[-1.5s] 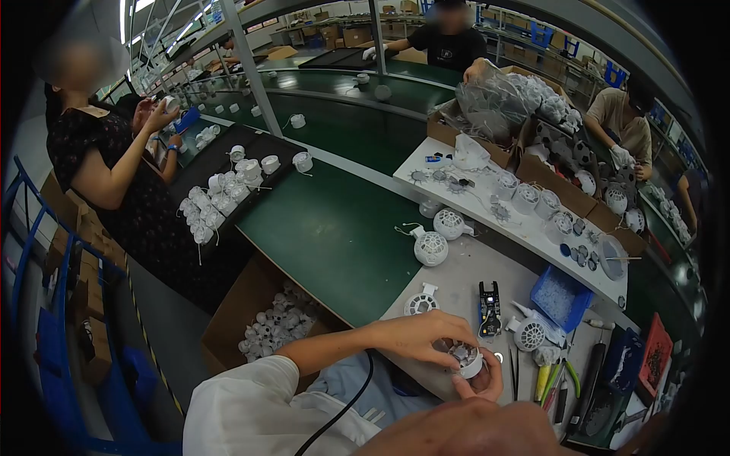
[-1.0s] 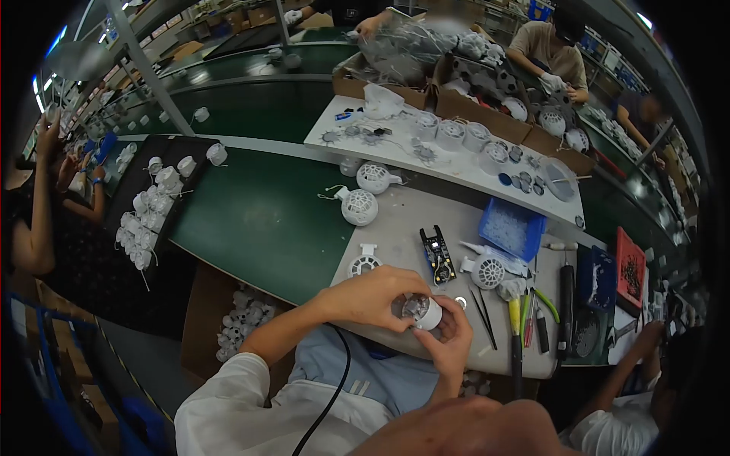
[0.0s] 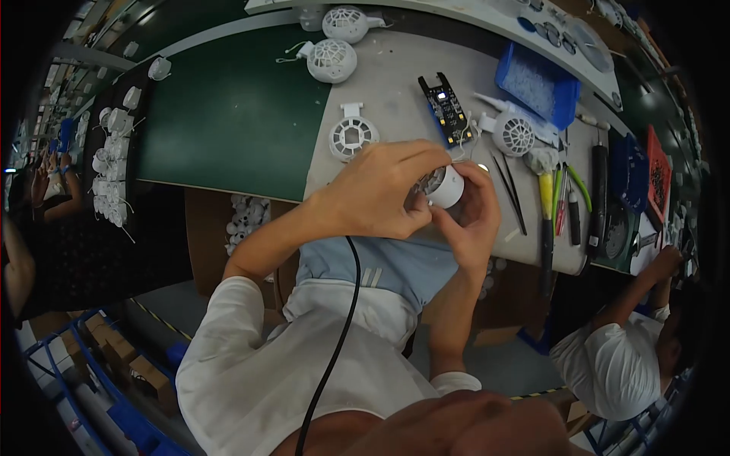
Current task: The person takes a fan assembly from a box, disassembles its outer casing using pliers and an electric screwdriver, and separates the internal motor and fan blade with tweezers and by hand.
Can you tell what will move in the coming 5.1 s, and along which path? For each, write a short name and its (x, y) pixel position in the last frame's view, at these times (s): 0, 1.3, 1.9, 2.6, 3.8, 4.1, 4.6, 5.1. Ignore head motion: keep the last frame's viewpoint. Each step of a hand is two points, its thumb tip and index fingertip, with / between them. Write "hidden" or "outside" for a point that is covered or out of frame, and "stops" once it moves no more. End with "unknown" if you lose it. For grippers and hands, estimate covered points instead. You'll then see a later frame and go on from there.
left hand: (416, 195)/(448, 160) (417, 197)/(471, 158) (427, 203)/(450, 157) (425, 197)/(453, 158) (424, 195)/(445, 161) (424, 195)/(444, 160) (426, 191)/(442, 159) (424, 190)/(451, 156)
right hand: (429, 207)/(454, 167) (425, 213)/(455, 165) (434, 206)/(470, 170) (429, 203)/(465, 177) (432, 201)/(459, 167) (432, 200)/(457, 168) (437, 200)/(464, 173) (424, 191)/(458, 160)

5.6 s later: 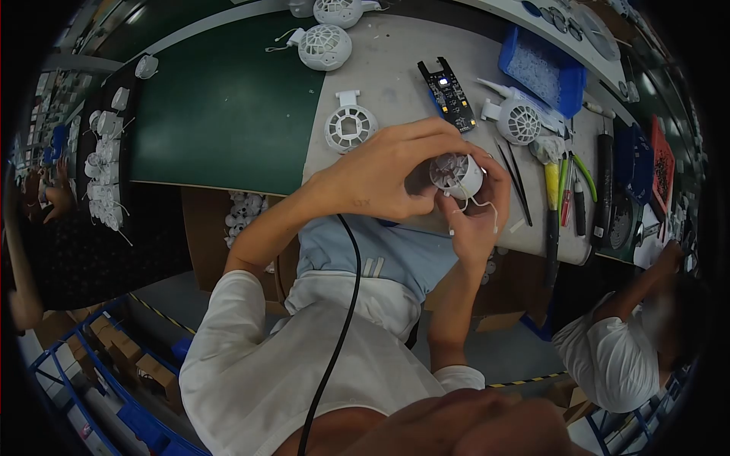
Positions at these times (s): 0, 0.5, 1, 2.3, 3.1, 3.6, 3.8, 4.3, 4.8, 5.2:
white cylindrical fan housing: (461, 177) (462, 181) (459, 182) (456, 186) (461, 185) (499, 181) (499, 182) (489, 178) (473, 187) (461, 190)
clear spoked cap with wire: (448, 170) (446, 174) (446, 174) (432, 170) (424, 152) (425, 143) (419, 141) (395, 104) (391, 99) (391, 99)
left hand: (430, 191)/(464, 151) (426, 195)/(463, 153) (428, 189)/(464, 151) (427, 197)/(452, 163) (418, 179)/(437, 137) (417, 164)/(432, 124) (417, 162)/(429, 123) (388, 114)/(400, 81) (455, 209)/(472, 148) (456, 215)/(470, 159)
right hand: (442, 195)/(475, 153) (439, 201)/(468, 159) (440, 199)/(470, 160) (430, 205)/(461, 166) (438, 207)/(475, 167) (479, 198)/(510, 164) (486, 199)/(514, 165) (469, 197)/(506, 161) (453, 209)/(488, 160) (445, 211)/(476, 162)

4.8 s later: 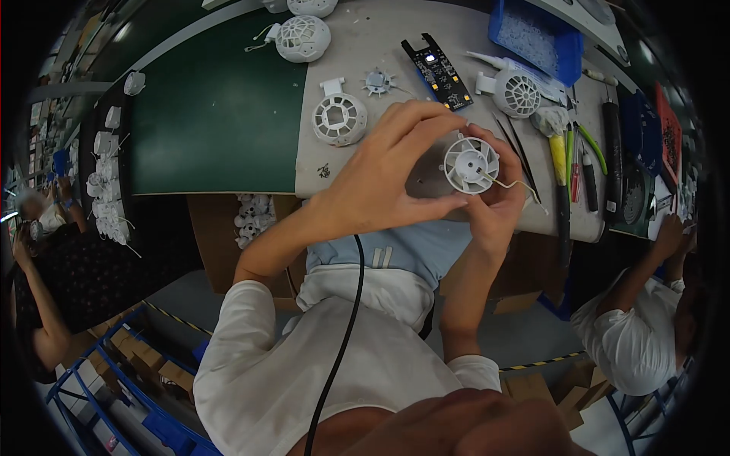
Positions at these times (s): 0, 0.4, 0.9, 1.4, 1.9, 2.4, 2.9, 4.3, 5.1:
white cylindrical fan housing: (471, 166) (458, 171) (370, 178) (386, 173) (396, 176) stops
black tweezers: (519, 154) (519, 154) (519, 154) (540, 181) (525, 203) (429, 202) (419, 199) (516, 196) (550, 205)
left hand: (452, 192)/(464, 124) (454, 198)/(464, 136) (394, 192)/(351, 152) (394, 204)/(382, 142) (400, 202)/(390, 147) (400, 201)/(394, 151) stops
right hand: (451, 191)/(486, 136) (443, 194)/(473, 139) (526, 182)/(539, 181) (573, 212)/(573, 211) (540, 204)/(548, 196) (449, 220)/(463, 203) (419, 203)/(440, 192) (552, 217)/(550, 203) (556, 221)/(563, 214)

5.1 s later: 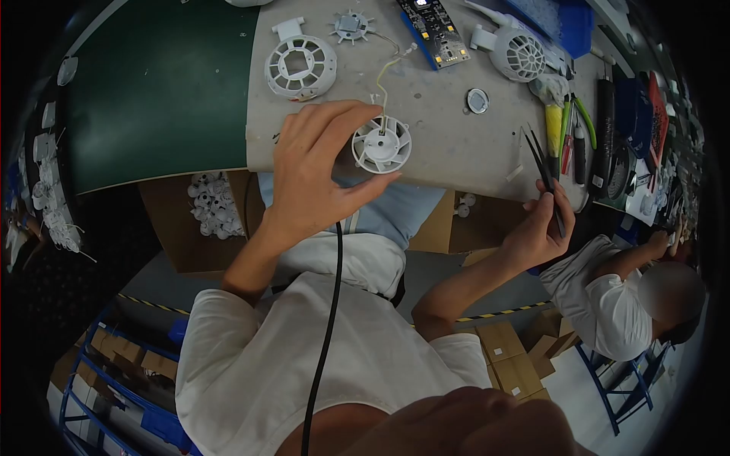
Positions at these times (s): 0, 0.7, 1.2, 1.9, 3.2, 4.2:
white cylindrical fan housing: (381, 145) (370, 143) (373, 150) (344, 121) (365, 135) (377, 147)
black tweezers: (545, 179) (531, 143) stops
white fan blade rotor: hidden hidden hidden (495, 137) (391, 145) hidden
left hand: (383, 171)/(378, 113) (361, 175)/(344, 108) (359, 185)/(372, 110) (288, 120)/(341, 69) (351, 169)/(358, 85) (373, 195)/(378, 111)
right hand: (548, 195)/(556, 189) (465, 160)/(473, 148) (388, 169)/(391, 134) (486, 151)/(508, 132) (393, 165)/(411, 128) (398, 168)/(404, 137)

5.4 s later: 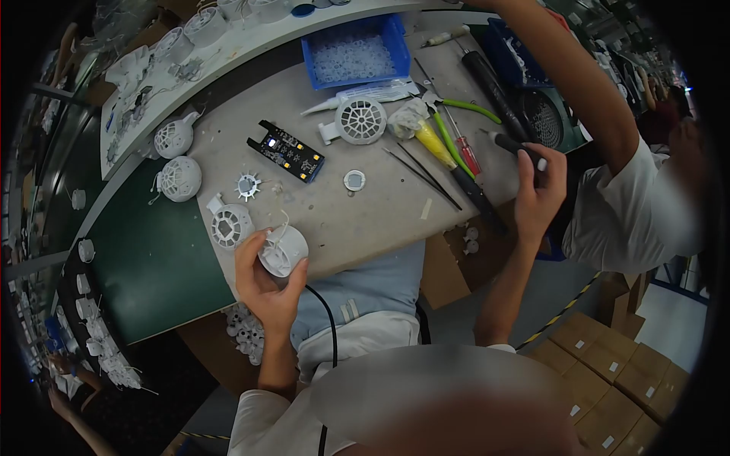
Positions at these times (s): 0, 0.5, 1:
small black-handled screwdriver: (517, 149) (521, 159) (506, 193)
left hand: (303, 261)/(264, 234) (313, 256)/(274, 231) (318, 251)/(281, 224)
right hand: (523, 153)/(529, 146) (519, 145)/(524, 149) (552, 209)/(532, 176)

